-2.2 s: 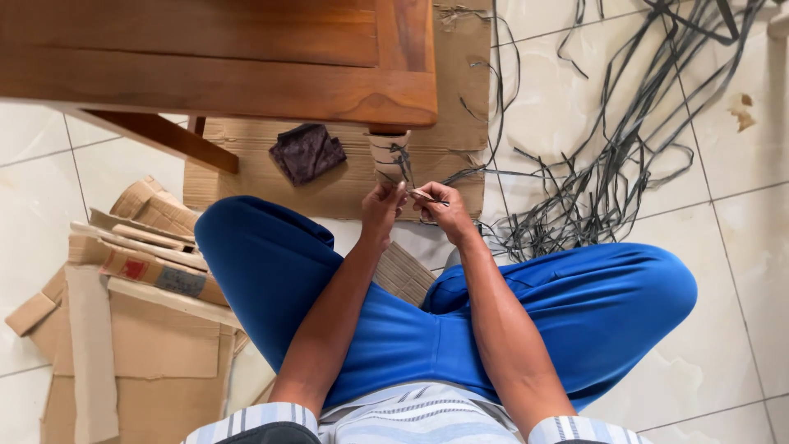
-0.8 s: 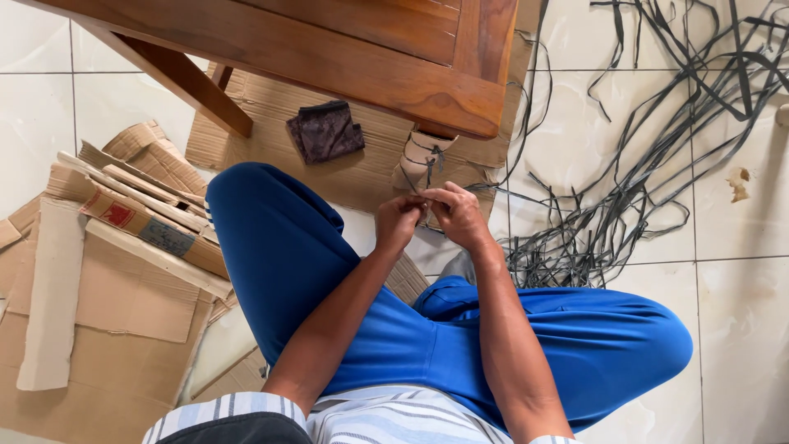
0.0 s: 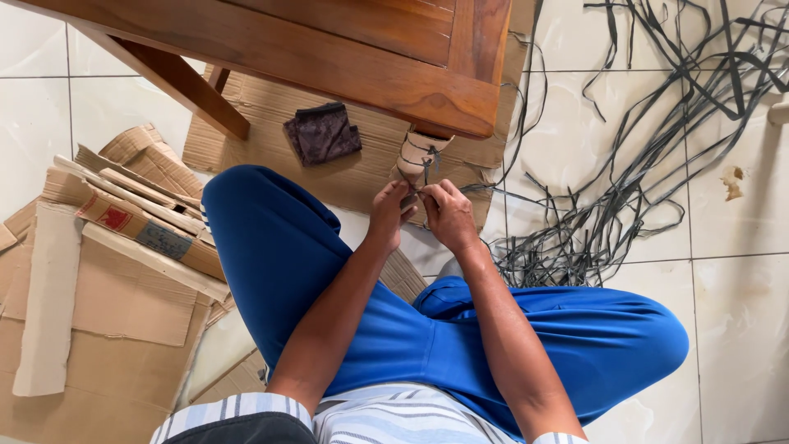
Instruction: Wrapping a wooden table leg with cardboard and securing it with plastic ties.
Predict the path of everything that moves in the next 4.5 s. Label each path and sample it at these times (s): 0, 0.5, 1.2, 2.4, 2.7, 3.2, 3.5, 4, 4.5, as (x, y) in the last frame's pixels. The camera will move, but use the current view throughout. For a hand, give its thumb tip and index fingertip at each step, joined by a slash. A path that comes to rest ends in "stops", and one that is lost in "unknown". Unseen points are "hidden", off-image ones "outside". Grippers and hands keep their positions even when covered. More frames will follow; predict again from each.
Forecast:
left hand: (404, 183)/(408, 186) (410, 195)/(410, 192) (411, 199)/(410, 196) (396, 205)/(411, 190) (406, 205)/(413, 199) (417, 203)/(414, 199) (404, 182)/(406, 186) (418, 181)/(410, 185) (417, 184)/(412, 184)
right hand: (421, 196)/(419, 195) (421, 191)/(422, 187) (436, 191)/(431, 186) (432, 183)/(433, 174) (423, 188)/(422, 178) (416, 193)/(418, 180) (421, 189)/(419, 181) (422, 187)/(419, 181) (418, 194)/(416, 189)

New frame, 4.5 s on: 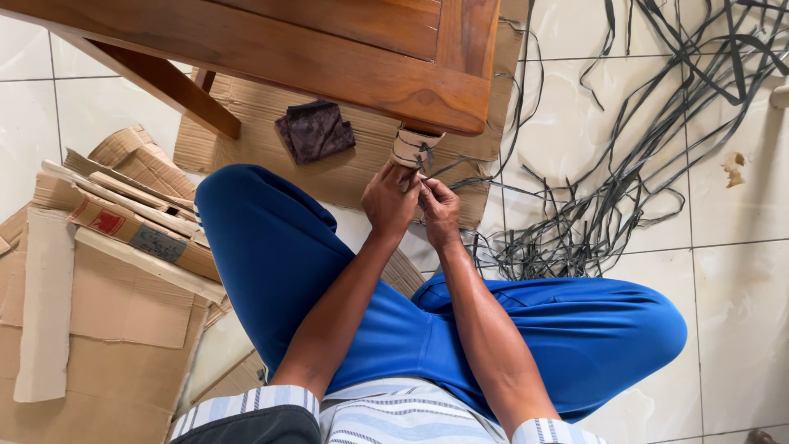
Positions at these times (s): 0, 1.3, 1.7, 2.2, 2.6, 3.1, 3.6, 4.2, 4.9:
dark plastic tie strip: hidden hidden hidden hidden hidden hidden (446, 226) (449, 230) (465, 220)
left hand: (420, 176)/(415, 176) (417, 176)/(412, 174) (416, 176)/(412, 174) (415, 169)/(415, 171) (414, 174)/(414, 172) (416, 184)/(414, 180) (442, 221)/(439, 213) (441, 220)/(445, 217) (463, 220)/(464, 221)
right hand: (420, 186)/(418, 180) (419, 180)/(416, 170) (418, 184)/(416, 173) (416, 178)/(416, 179) (411, 187)/(409, 185) (414, 197)/(414, 188) (461, 220)/(458, 216) (465, 240)/(455, 241) (472, 223)/(474, 214)

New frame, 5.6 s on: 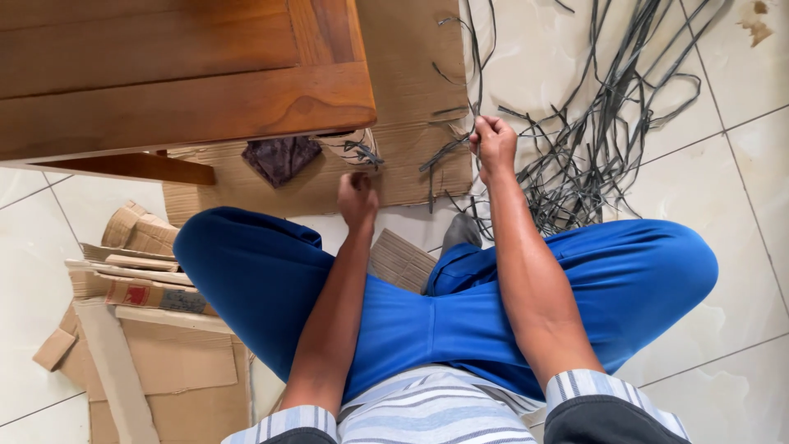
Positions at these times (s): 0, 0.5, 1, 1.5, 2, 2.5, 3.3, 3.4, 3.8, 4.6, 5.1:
dark plastic tie strip: (446, 116) (365, 123) (367, 140) (397, 104) (372, 157) (369, 156) (368, 179) (370, 182) (373, 184) (364, 188) (357, 184)
left hand: (365, 178)/(362, 180) (323, 171)/(324, 172) (332, 174)/(332, 181) (346, 182)/(346, 173) (351, 178)/(339, 167) (332, 175)/(328, 176) (362, 179)/(368, 179) (367, 177)/(371, 177) (372, 174)/(371, 179) (375, 194)/(371, 185) (360, 187)/(364, 184)
right hand: (479, 119)/(480, 117) (371, 142)/(362, 134) (383, 147)/(373, 140) (399, 137)/(401, 128) (376, 163)/(365, 156) (383, 156)/(383, 159) (370, 184)/(373, 181) (371, 186)/(374, 184) (370, 198)/(370, 199) (366, 193)/(363, 185) (362, 192)/(356, 190)

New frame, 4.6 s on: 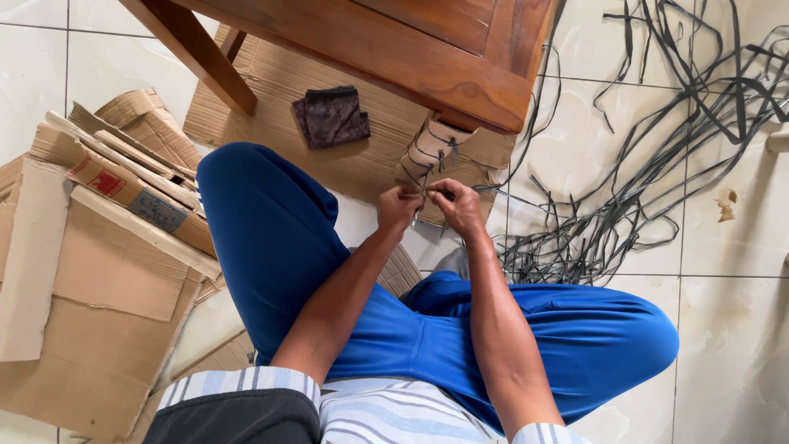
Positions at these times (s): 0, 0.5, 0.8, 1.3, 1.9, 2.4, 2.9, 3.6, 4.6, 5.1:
dark plastic tie strip: (422, 191) (418, 185) (420, 184) (419, 183) (422, 181) (430, 174) (428, 176) (422, 175) stops
left hand: (424, 201)/(421, 191) (415, 189)/(415, 188) (400, 175)/(414, 180) (416, 186)/(416, 186) (418, 193)/(413, 190) (423, 195)/(422, 189) (410, 196)/(413, 190) (409, 190)/(419, 187) (418, 175)/(412, 182) (412, 173)/(411, 181)
right hand: (429, 196)/(429, 188) (426, 194)/(423, 189) (424, 189)/(424, 187) (422, 187)/(423, 183) (433, 186)/(434, 182) (438, 173)/(441, 172) (440, 171)/(445, 171) (426, 183)/(424, 175) (422, 186)/(419, 182) (418, 177)/(423, 177)

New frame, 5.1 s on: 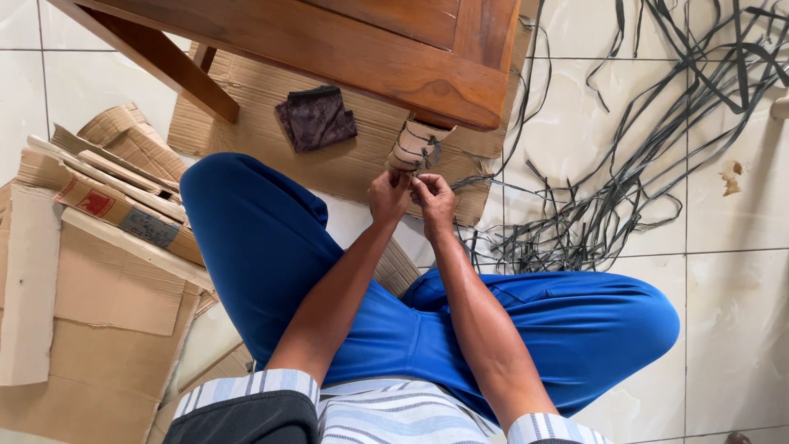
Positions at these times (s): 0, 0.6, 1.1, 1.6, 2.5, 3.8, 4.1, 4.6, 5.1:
dark plastic tie strip: (412, 175) (412, 177) (411, 177) (413, 177) (414, 178) (429, 174) stops
dark plastic tie strip: hidden hidden hidden hidden hidden hidden (501, 211) (504, 204) (471, 194)
left hand: (407, 175)/(407, 182) (405, 174)/(407, 181) (403, 174)/(404, 181) (409, 178)/(408, 178) (406, 176)/(405, 181) (428, 196)/(421, 197) (443, 213)/(439, 211) (465, 224)/(461, 216) (468, 201)/(471, 204)
right hand: (414, 178)/(418, 178) (414, 185)/(412, 179) (412, 186)/(408, 181) (414, 180)/(407, 180) (412, 185)/(414, 184) (438, 204)/(438, 197) (502, 220)/(502, 217) (502, 211)/(500, 210) (486, 186)/(480, 179)

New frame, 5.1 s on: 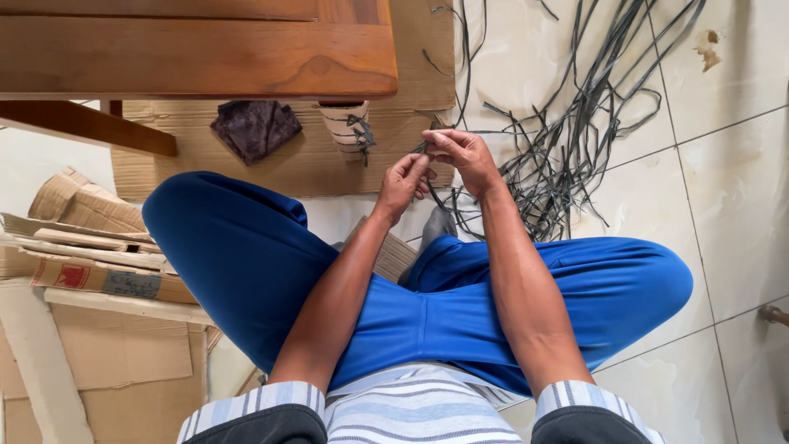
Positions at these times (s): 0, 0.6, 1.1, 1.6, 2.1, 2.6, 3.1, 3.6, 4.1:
dark plastic tie strip: (425, 150) (431, 144) (378, 142) (381, 144) (384, 146) (379, 154) (372, 159) stops
left hand: (425, 159)/(431, 160) (378, 170)/(376, 166) (340, 171)/(333, 163) (338, 165)/(331, 161) (353, 166)/(348, 167) (371, 159)/(364, 160) (377, 161)/(373, 166) (377, 165)/(372, 167) (375, 176)/(370, 173)
right hand: (436, 138)/(429, 132) (447, 145)/(445, 148) (393, 144)/(386, 134) (383, 144)/(380, 137) (394, 158)/(395, 156) (389, 166)/(388, 162) (382, 178)/(377, 175) (378, 175)/(378, 164) (378, 169)/(369, 164)

